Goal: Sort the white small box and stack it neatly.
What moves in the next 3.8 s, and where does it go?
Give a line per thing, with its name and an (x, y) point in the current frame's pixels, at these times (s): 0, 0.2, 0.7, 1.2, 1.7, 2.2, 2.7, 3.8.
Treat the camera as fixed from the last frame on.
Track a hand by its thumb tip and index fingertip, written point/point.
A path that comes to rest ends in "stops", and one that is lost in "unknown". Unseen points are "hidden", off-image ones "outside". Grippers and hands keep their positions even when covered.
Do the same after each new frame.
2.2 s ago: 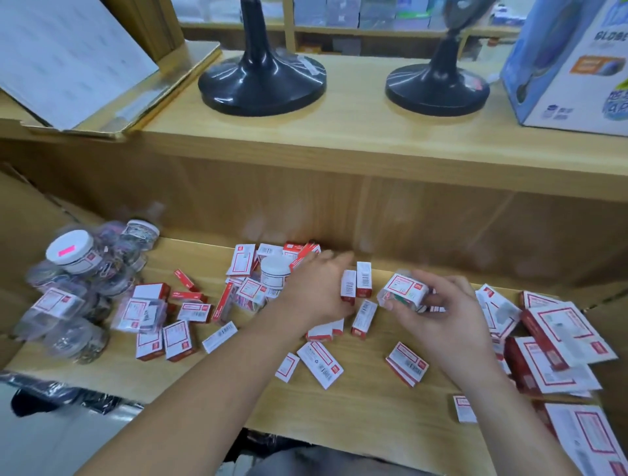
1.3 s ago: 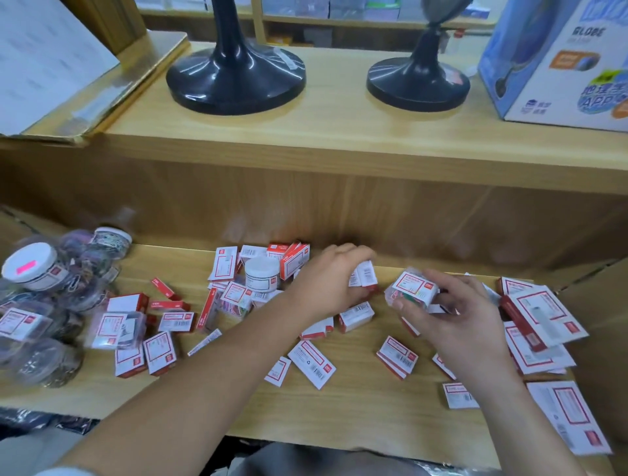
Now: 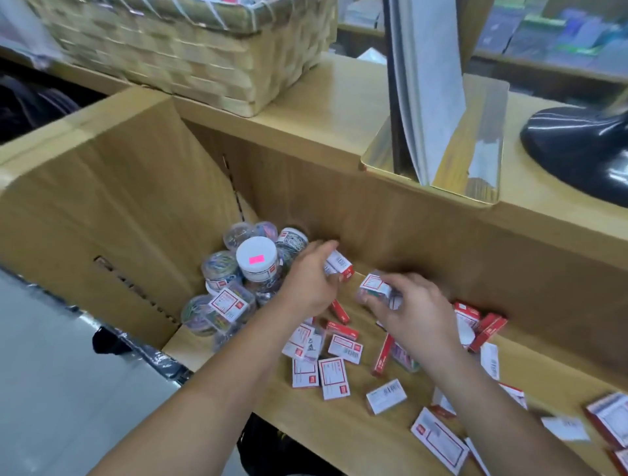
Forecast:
clear case of colored clips: (376, 289) (360, 286) (359, 291) stops
pair of small white-and-red boxes: (339, 264) (320, 270) (315, 272) stops
clear labeled clip case: (304, 341) (304, 341) (305, 337) (303, 361) (361, 425) (356, 424) (351, 423) (351, 423)
small white-and-red box: hidden hidden hidden (372, 386) (400, 413) (406, 401) (314, 345) (299, 337)
small white-and-red box: hidden hidden hidden hidden hidden (510, 415) (510, 415) (556, 426)
pair of small white-and-red boxes: hidden hidden hidden hidden hidden (478, 411) (478, 411) (495, 412)
left hand: (335, 276)/(333, 245) (305, 274)/(319, 244) (308, 371)/(308, 339) (322, 385)/(303, 341) (374, 453)/(366, 404) (415, 418)/(403, 378) (307, 364)/(305, 335) (475, 434)/(484, 388)
right hand: (362, 294)/(377, 279) (351, 292)/(366, 280) (353, 411)/(351, 362) (368, 366)/(379, 372) (456, 396)/(452, 384) outside/(496, 456) (392, 414)/(392, 405) (529, 436)/(559, 410)

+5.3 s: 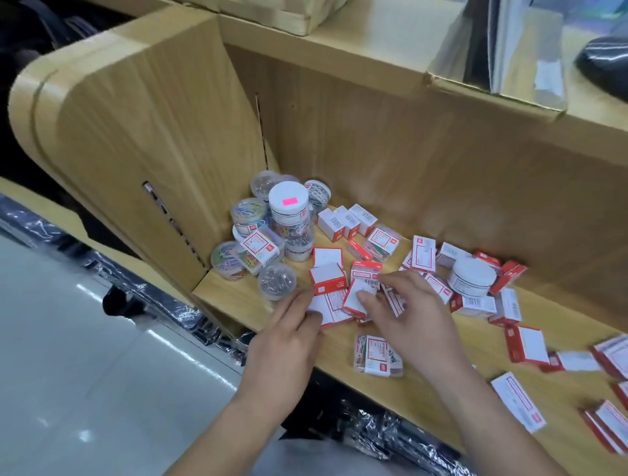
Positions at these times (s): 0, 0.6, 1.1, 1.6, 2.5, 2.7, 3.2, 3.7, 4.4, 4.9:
small white-and-red box: (359, 298) (340, 303) (353, 282) (390, 298) stops
pair of small white-and-red boxes: (320, 310) (312, 315) hidden hidden hidden hidden (314, 321) stops
thin white-and-red staple box: hidden hidden hidden (407, 260) (367, 257) (399, 270) (427, 284) (431, 287) (462, 295) outside
bunch of thin staple boxes: hidden hidden hidden hidden hidden hidden (371, 277) (381, 265) (429, 269) outside
left hand: (319, 335)/(315, 326) (310, 333)/(300, 316) (335, 308)/(343, 300) (342, 283)/(349, 269) (364, 282)/(357, 263) (391, 284)/(392, 270) (368, 286)/(376, 265) (391, 266)/(396, 254) (422, 279)/(432, 247) outside
right hand: (359, 299)/(373, 282) (328, 294)/(329, 267) (356, 294)/(362, 284) (405, 272)/(413, 258) (378, 277)/(378, 264) (406, 277)/(409, 263) (433, 283)/(436, 269) (439, 286)/(442, 272) (465, 298)/(473, 286) outside

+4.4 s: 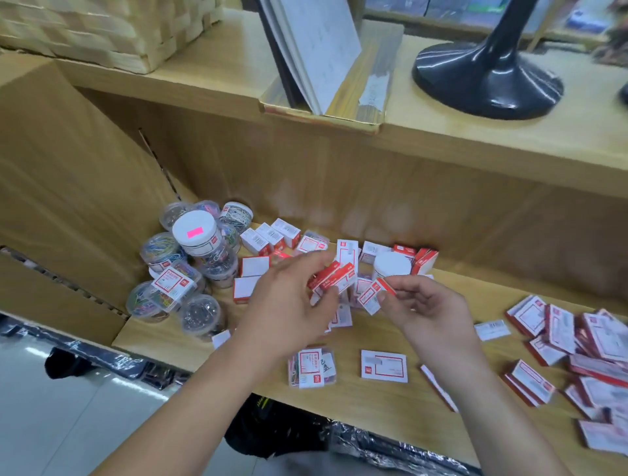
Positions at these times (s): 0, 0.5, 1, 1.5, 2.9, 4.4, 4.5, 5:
round jar with plain white lid: (391, 266) (391, 266) (391, 266) (391, 266) (417, 290) (285, 269) (278, 274) (271, 279)
thin white-and-red staple box: (375, 294) (612, 431) outside hidden hidden hidden hidden hidden
bunch of thin staple boxes: (332, 279) (584, 435) (627, 431) (626, 436) hidden hidden hidden hidden
clear case of pastel clips: (366, 294) (366, 294) (366, 294) (366, 294) (388, 313) hidden hidden (303, 300)
left hand: (333, 288)/(337, 255) (562, 439)/(577, 416) (585, 424)/(586, 392) (430, 372)/(437, 366) (375, 319)/(392, 293) (254, 300)/(263, 293) (246, 298)/(255, 291) (265, 291)/(269, 281)
right hand: (379, 296)/(382, 285) (606, 430)/(613, 431) outside (463, 357)/(463, 347) (405, 304)/(420, 288) (264, 282)/(273, 255) (256, 287)/(264, 264) (281, 263)/(287, 256)

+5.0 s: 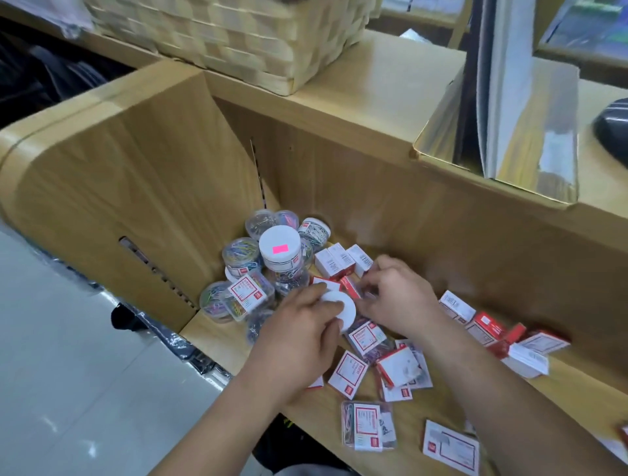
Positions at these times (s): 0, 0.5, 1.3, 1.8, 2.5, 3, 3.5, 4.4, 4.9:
thin white-and-red staple box: (351, 288) (442, 288) (501, 340) (524, 357) outside outside hidden hidden hidden
stack of flat white boxes: (429, 308) (429, 308) (425, 305) (440, 306) outside outside outside outside hidden
small white barcode box: (526, 360) (526, 360) (526, 360) (526, 360) (526, 360) (526, 360) (536, 366) (544, 383) (492, 358)
small white barcode box: (457, 306) (457, 306) (457, 306) (457, 306) (457, 306) (457, 306) (457, 306) (449, 322) (418, 316)
left hand: (333, 324)/(337, 314) (392, 301)/(395, 291) (421, 320)/(425, 293) (454, 325)/(458, 287) outside outside (503, 429)/(511, 402) (465, 335)/(469, 319) (412, 320)/(422, 286)
right hand: (351, 295)/(356, 288) (454, 298)/(455, 304) (520, 351)/(518, 351) (553, 368)/(542, 367) outside outside (543, 373)/(543, 347) (536, 383)/(526, 376) (475, 357)/(474, 336)

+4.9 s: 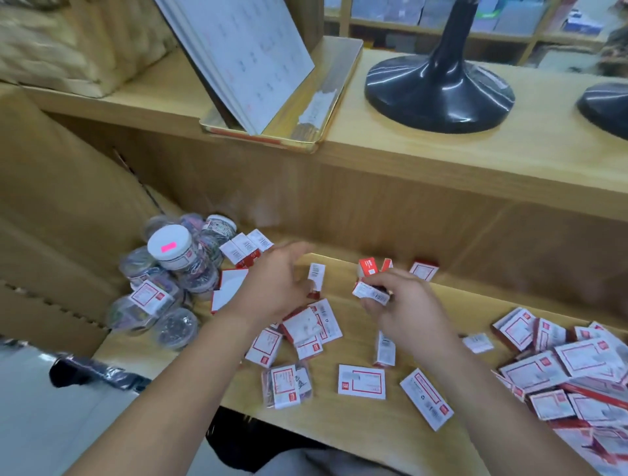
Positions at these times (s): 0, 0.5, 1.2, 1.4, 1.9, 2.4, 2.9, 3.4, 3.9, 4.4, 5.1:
small white barcode box: (371, 293) (334, 292) stops
small white barcode box: (315, 278) (315, 273) (302, 270) stops
thin white-and-red staple box: (387, 265) (387, 286) (423, 288) (450, 298) (415, 283) (405, 277) (478, 341) (504, 368) (422, 328) (512, 397) (603, 398)
small red-and-white box: (368, 268) (368, 268) (368, 268) (374, 264) (360, 273) (330, 262) stops
small white barcode box: (386, 349) (386, 349) (386, 349) (386, 349) (386, 349) (384, 341) (372, 329) (360, 318) (349, 307) stops
small white-and-red box: (431, 343) (431, 343) (431, 343) (431, 343) (431, 343) (431, 343) (431, 343) (396, 321) (378, 309) stops
flat white box with red frame: (361, 382) (361, 382) (361, 382) (361, 382) (361, 382) (361, 382) (361, 382) (361, 382) (368, 386) (439, 419) (490, 383)
flat white barcode box: (427, 398) (427, 398) (427, 398) (427, 398) (427, 398) (427, 398) (427, 398) (427, 398) (427, 398) (475, 415) (516, 375)
left hand: (308, 282)/(313, 251) (324, 275)/(313, 263) (348, 268)/(344, 255) (385, 266)/(365, 263) (361, 281)/(364, 267) (404, 358)/(398, 325) (342, 327)/(362, 299) (397, 336)/(400, 312) (357, 402)/(374, 370) (438, 434)/(477, 399) (490, 411)/(490, 391)
right hand: (364, 298)/(360, 281) (380, 287)/(378, 271) (416, 294)/(417, 274) (447, 306)/(448, 287) (414, 295)/(419, 272) (406, 287)/(406, 268) (467, 346)/(486, 334) (488, 376)/(507, 366) (416, 340)/(420, 325) (498, 405)/(515, 401) (598, 403)/outside

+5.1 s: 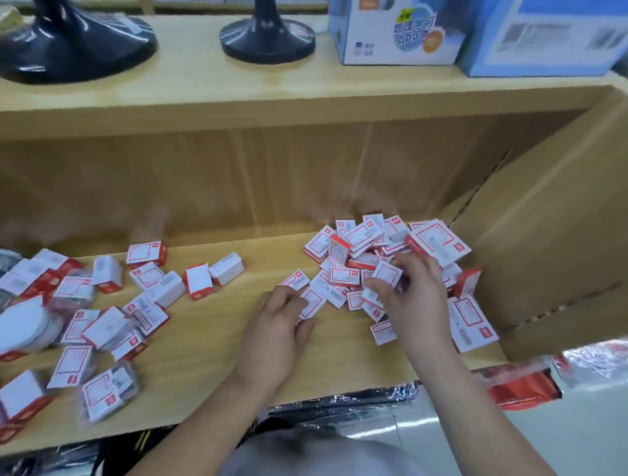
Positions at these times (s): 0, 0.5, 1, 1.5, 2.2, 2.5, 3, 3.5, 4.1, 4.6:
round jar with plain white lid: (27, 326) (27, 326) (27, 326) (27, 326) (27, 326) (27, 326) (27, 326) (27, 326) (76, 295) (47, 292)
small white-and-red box: (107, 328) (107, 328) (107, 328) (107, 328) (118, 324) (159, 327) (135, 330) (135, 330) (135, 330) hidden
pair of small white-and-red boxes: (18, 402) (18, 402) (18, 402) (18, 402) (18, 402) (18, 402) (14, 399) (76, 371) (79, 368) (82, 366)
thin white-and-red staple box: (386, 277) (342, 314) hidden hidden hidden hidden hidden hidden hidden hidden
flat white-and-red box: (146, 313) (146, 313) (146, 313) (146, 313) (187, 331) (218, 320) (153, 323) (117, 315) (125, 284) (68, 305)
left hand: (311, 325)/(307, 309) (288, 359)/(286, 344) (231, 382)/(238, 364) (102, 416)/(96, 390) (111, 354)/(106, 336) (157, 350)/(151, 331) (47, 409)/(47, 397) (34, 408)/(28, 382) (90, 313)/(76, 294) (41, 400)/(27, 371)
right hand: (369, 282)/(386, 265) (348, 324)/(343, 307) (244, 352)/(247, 336) (134, 377)/(127, 323) (177, 353)/(192, 347) (204, 343)/(211, 325) (146, 345)/(132, 333) (107, 338)/(98, 325) (117, 298)/(110, 285) (58, 324)/(47, 316)

